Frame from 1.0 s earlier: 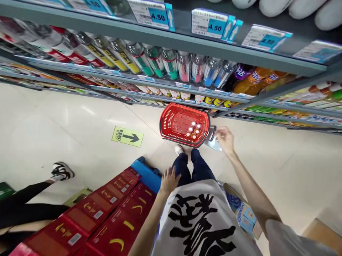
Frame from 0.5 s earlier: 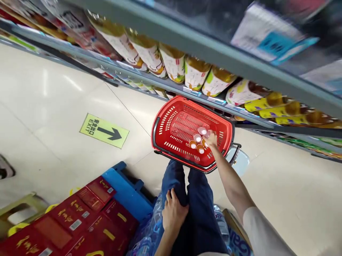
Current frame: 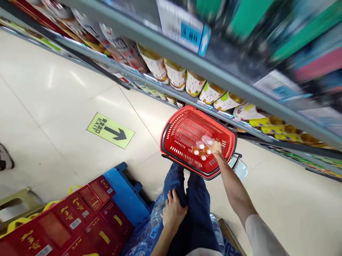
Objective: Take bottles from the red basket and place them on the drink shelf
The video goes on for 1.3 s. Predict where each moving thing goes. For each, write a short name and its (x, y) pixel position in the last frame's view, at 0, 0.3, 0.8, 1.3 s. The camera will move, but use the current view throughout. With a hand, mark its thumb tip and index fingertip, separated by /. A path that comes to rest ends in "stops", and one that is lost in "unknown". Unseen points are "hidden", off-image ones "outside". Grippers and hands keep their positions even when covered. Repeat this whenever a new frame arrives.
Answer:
white drink bottle with green V label: (209, 142) (227, 165) hidden hidden
left hand: (182, 204)/(174, 189) (183, 220)/(181, 194) unknown
right hand: (209, 145)/(210, 141) (233, 176)/(233, 167) unknown

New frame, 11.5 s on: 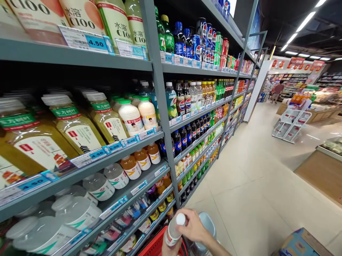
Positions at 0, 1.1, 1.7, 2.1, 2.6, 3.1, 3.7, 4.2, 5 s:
white drink bottle with green V label: (174, 230) (190, 230) (184, 230) (189, 235) (187, 236) (180, 246) (160, 241) (137, 223) (109, 196)
left hand: (179, 232)/(170, 219) (185, 250)/(191, 251) (170, 243)/(188, 253) outside/(186, 243) (190, 243)/(183, 223) (181, 253)/(177, 233) (163, 240)/(153, 225) (137, 216)/(127, 208) (110, 189)/(99, 183)
right hand: (176, 228)/(174, 222) (194, 195)/(197, 201) (184, 202)/(191, 205) (187, 207)/(192, 208) (185, 230)/(185, 226) (178, 245)/(178, 230) outside/(203, 255) stops

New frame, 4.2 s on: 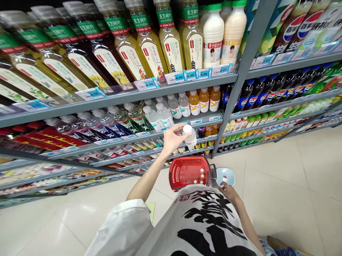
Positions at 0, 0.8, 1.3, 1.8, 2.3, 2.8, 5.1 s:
white drink bottle with green V label: (190, 137) (178, 111) (177, 113) (177, 113) (177, 114) (175, 115) hidden
left hand: (191, 133)/(186, 125) (179, 107)/(174, 99) (179, 108)/(174, 101) (179, 109)/(175, 102) (177, 107)/(179, 103) (174, 107)/(176, 106) unknown
right hand: (219, 187)/(219, 186) (219, 186)/(220, 186) (219, 187)/(220, 186) (220, 186)/(221, 186) (219, 184)/(220, 184) (219, 184)/(220, 184) (204, 209)/(205, 206)

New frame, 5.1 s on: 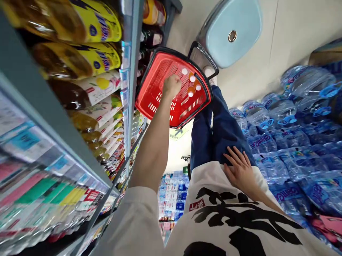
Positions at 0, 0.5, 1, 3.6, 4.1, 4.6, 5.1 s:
right hand: (226, 164)/(223, 155) (220, 160)/(218, 152) (219, 167)/(215, 158) unknown

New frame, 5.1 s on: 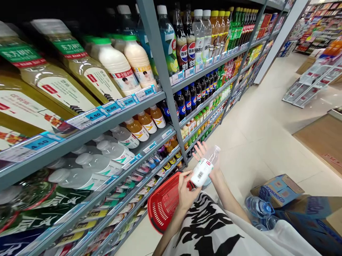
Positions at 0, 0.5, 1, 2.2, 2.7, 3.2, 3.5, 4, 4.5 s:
white drink bottle with green V label: (205, 167) (209, 171) (201, 168) (196, 169) (189, 186) (166, 162) (147, 145) (136, 139) (134, 143)
left hand: (199, 183)/(193, 173) (200, 186)/(205, 182) (191, 179)/(194, 178) (194, 181)/(193, 183) (186, 179)/(187, 168) (167, 152)/(163, 149) (148, 135)/(142, 131) (136, 132)/(129, 128) (133, 135)/(126, 131)
right hand: (216, 146)/(203, 142) (214, 152)/(203, 144) (217, 148)/(200, 145) (191, 164)/(192, 160) (184, 189)/(182, 173) (186, 187)/(185, 167) (186, 186)/(185, 168) (188, 186)/(186, 177) (188, 182)/(187, 177)

